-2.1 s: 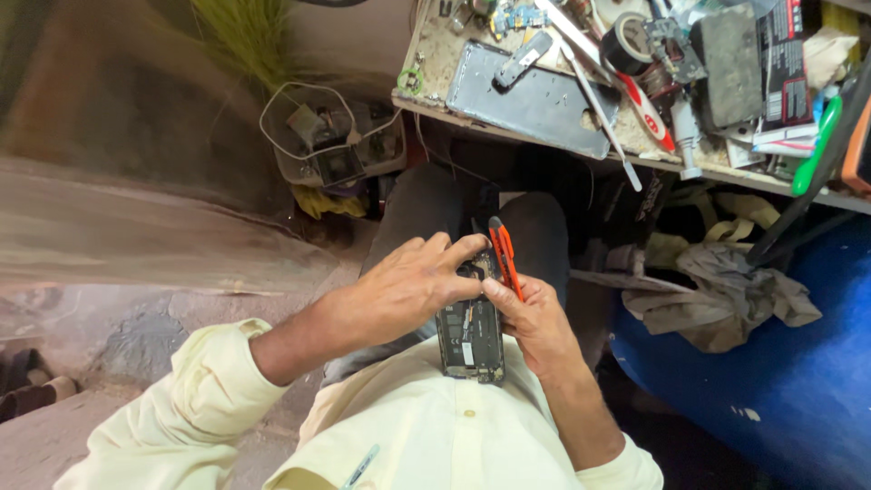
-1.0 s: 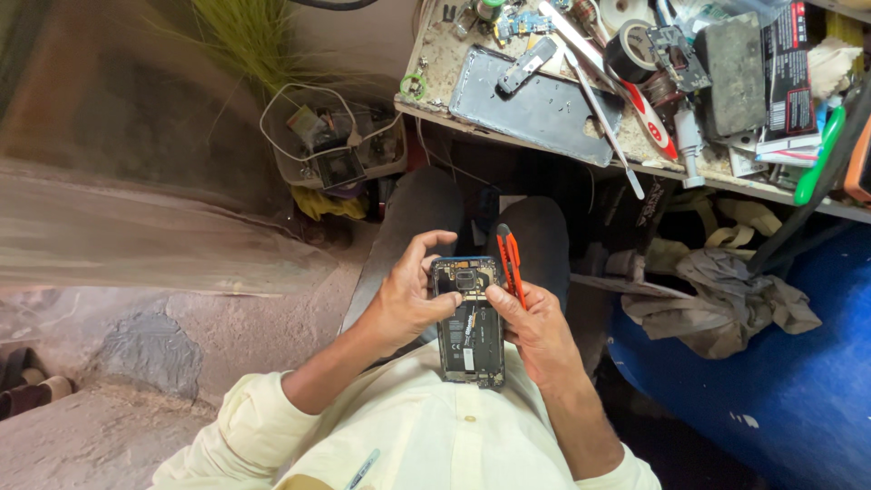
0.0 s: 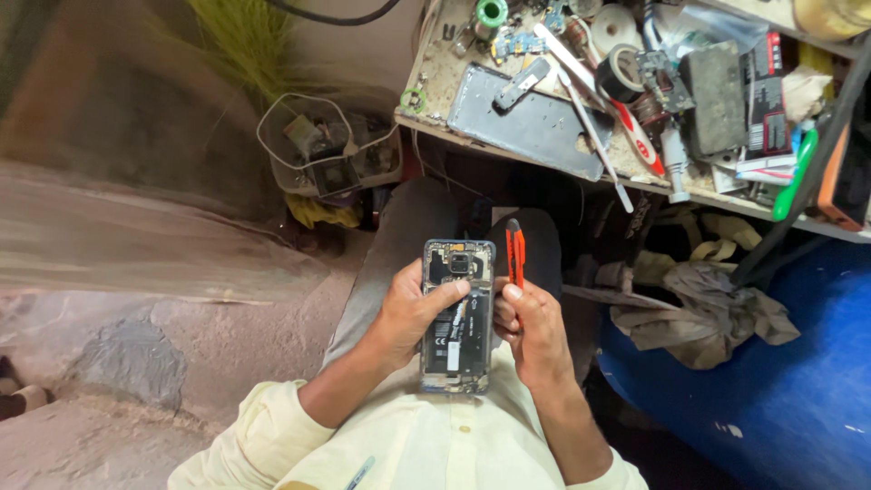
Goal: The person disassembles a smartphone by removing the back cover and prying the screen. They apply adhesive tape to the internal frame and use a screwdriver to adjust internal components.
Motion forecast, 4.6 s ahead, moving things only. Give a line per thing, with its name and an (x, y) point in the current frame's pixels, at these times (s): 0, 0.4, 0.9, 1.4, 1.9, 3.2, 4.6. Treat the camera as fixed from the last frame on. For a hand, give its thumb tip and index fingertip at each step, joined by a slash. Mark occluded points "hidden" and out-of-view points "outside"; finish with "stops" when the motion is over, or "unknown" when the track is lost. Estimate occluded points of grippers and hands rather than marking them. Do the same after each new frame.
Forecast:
opened smartphone: (457, 316) (447, 323) (439, 312) (433, 308) (459, 302) (496, 259) (556, 238)
orange utility knife: (516, 256) (628, 229) (620, 143) (625, 155) stops
left hand: (463, 285)/(467, 269) (455, 297)/(454, 278) (441, 286)/(436, 269) (427, 283)/(421, 268) (454, 276)/(447, 261) (499, 284)/(532, 240) (510, 306)/(525, 262)
right hand: (514, 290)/(489, 289) (626, 270)/(602, 244) (623, 167)/(643, 140) (797, 181)/(807, 176) (741, 166)/(753, 151) outside outside

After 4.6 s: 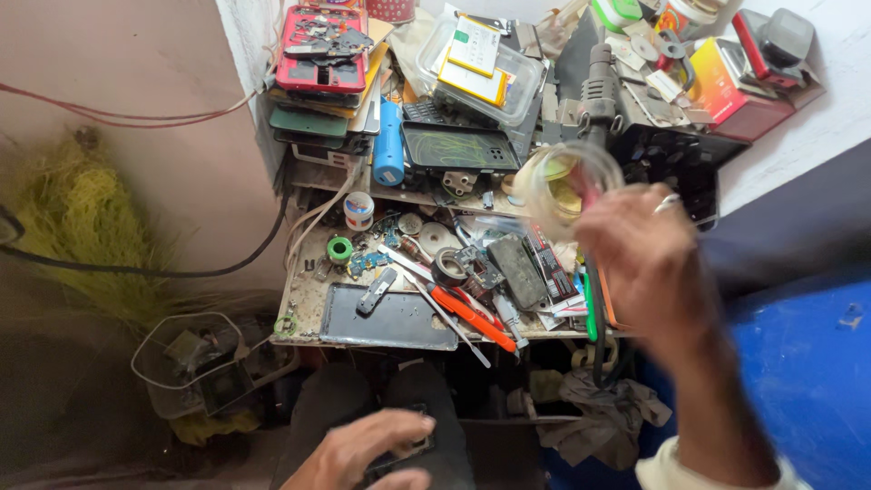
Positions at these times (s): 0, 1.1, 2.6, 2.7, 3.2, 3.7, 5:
cream masking tape roll: (577, 186) (437, 358) (418, 427) (418, 428) (414, 434) (403, 475) outside
thin pale tape roll: (558, 199) (662, 73) hidden hidden hidden hidden hidden
left hand: (421, 479)/(427, 425) (440, 413)/(450, 399) (401, 474)/(397, 453) (402, 470)/(398, 452) (393, 470)/(394, 445) (402, 480)/(392, 465) outside
right hand: (589, 239)/(593, 239) (670, 94)/(666, 80) (415, 486)/(417, 466) (415, 487)/(417, 468) outside/(412, 471) outside (717, 294)/(723, 287)

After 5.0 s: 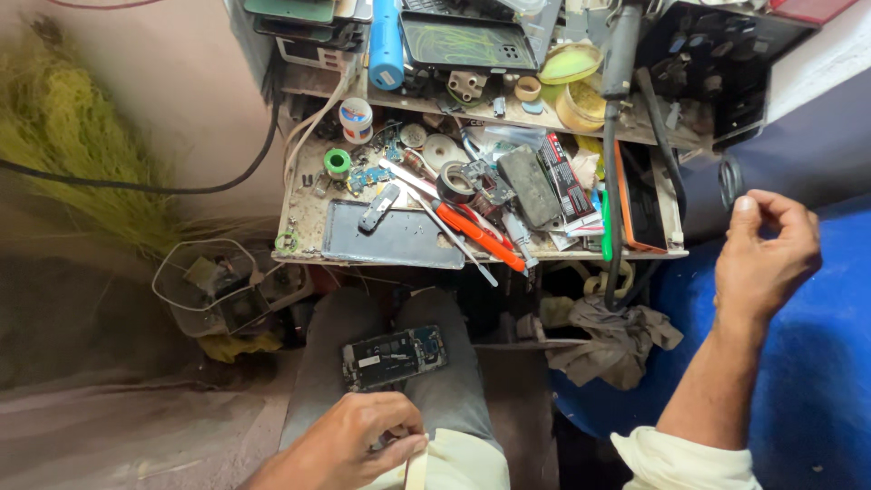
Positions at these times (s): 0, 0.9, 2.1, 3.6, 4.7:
cream masking tape roll: (416, 470) outside outside (409, 450) (441, 394)
black-handled scissors: (731, 181) (743, 203) (535, 474) (740, 154) (748, 128)
small piece of masking tape: hidden hidden hidden (408, 380) (423, 348)
left hand: (421, 445)/(415, 436) (412, 458)/(412, 445) (411, 453)/(415, 448) (406, 426)/(406, 380) (425, 380)/(419, 335)
right hand: (748, 219)/(756, 211) (709, 214)/(709, 198) outside/(529, 458) (819, 144)/(771, 149) (730, 125)/(809, 97)

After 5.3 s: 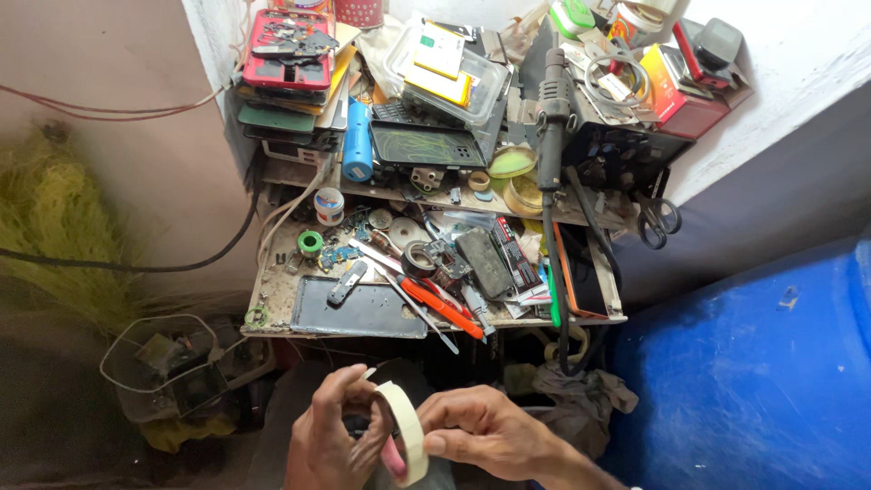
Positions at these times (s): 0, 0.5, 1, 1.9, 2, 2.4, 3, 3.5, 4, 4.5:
opened smartphone: (357, 425) (367, 431) (366, 438) (370, 437) (368, 443) (372, 484) outside stops
small piece of masking tape: (369, 373) (366, 399) (364, 420) (421, 441) (425, 442) (426, 470) (430, 489) outside outside outside
left hand: (391, 408)/(354, 366) (363, 425)/(349, 391) (358, 446)/(366, 408) (374, 432)/(367, 377) (377, 433)/(373, 388) (378, 471)/(381, 460) (388, 485)/(393, 488) (386, 488)/(385, 487) outside outside
right hand: (426, 444)/(412, 441) (629, 103)/(635, 109) (565, 284)/(571, 270) (429, 444)/(425, 449) (430, 447)/(428, 450) (430, 474)/(433, 476) outside outside outside outside

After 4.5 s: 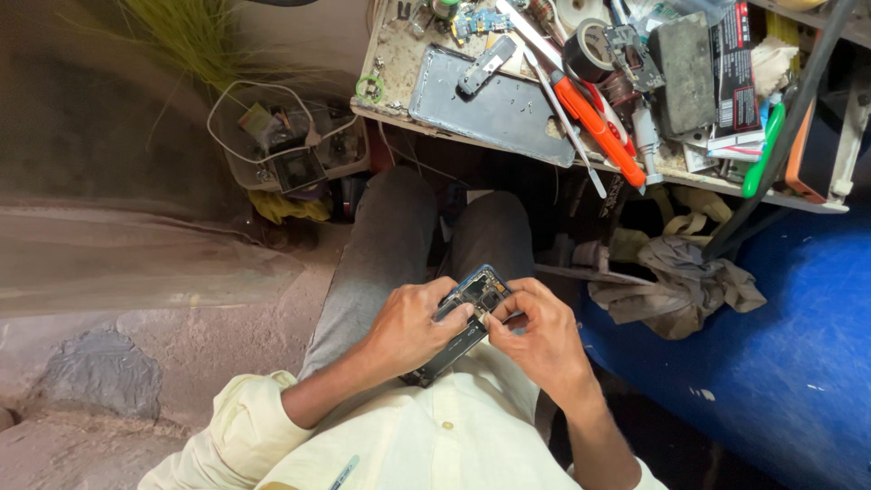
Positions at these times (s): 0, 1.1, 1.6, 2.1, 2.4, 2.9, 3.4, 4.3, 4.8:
opened smartphone: (455, 327) (452, 325) (452, 323) (450, 322) (452, 323) (450, 316) (528, 318) stops
left hand: (466, 306)/(453, 311) (458, 304)/(451, 306) (457, 302)/(450, 303) (456, 301)/(452, 302) (458, 303)/(454, 304) (455, 295)/(451, 294) (502, 350)/(508, 305) (517, 314)/(506, 307) (525, 322)/(507, 310)
right hand: (489, 320)/(497, 317) (479, 314)/(491, 285) (476, 313)/(477, 297) (476, 310)/(466, 296) (469, 313)/(463, 300) (476, 306)/(468, 291) (526, 289)/(490, 266) (525, 283)/(512, 255) (515, 295)/(504, 261)

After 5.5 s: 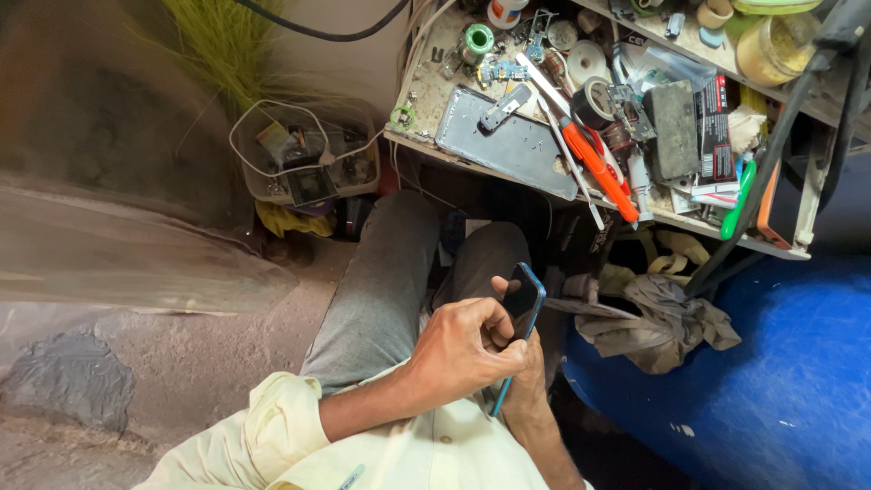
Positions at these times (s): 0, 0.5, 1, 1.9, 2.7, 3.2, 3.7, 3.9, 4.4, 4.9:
opened smartphone: (519, 336) (517, 337) (517, 336) (514, 336) (482, 310) (455, 309) (444, 299) (445, 304) (443, 309) (440, 314)
small piece of masking tape: hidden hidden hidden hidden (499, 276) (476, 274) (464, 266) (469, 275) hidden hidden
black motherboard cover plate: (631, 114) (631, 114) (631, 114) (631, 114) (631, 114) (631, 114) (669, 159) (503, 259) (457, 266) (453, 274)
left hand: (517, 346)/(501, 338) (518, 347)/(501, 337) (518, 347)/(499, 337) (518, 346)/(501, 336) (488, 309)/(491, 281) (447, 286)/(473, 276) (427, 267)/(456, 263) (425, 272)/(457, 268) (431, 279)/(449, 281) (431, 278)/(443, 288)
right hand: (506, 322)/(497, 286) (508, 322)/(497, 289) (510, 324)/(497, 286) (516, 332)/(496, 285) (501, 290)/(489, 267) (618, 144)/(641, 117) (694, 179)/(699, 159) (536, 257)/(531, 235) (483, 263)/(484, 249) (476, 267)/(486, 259)

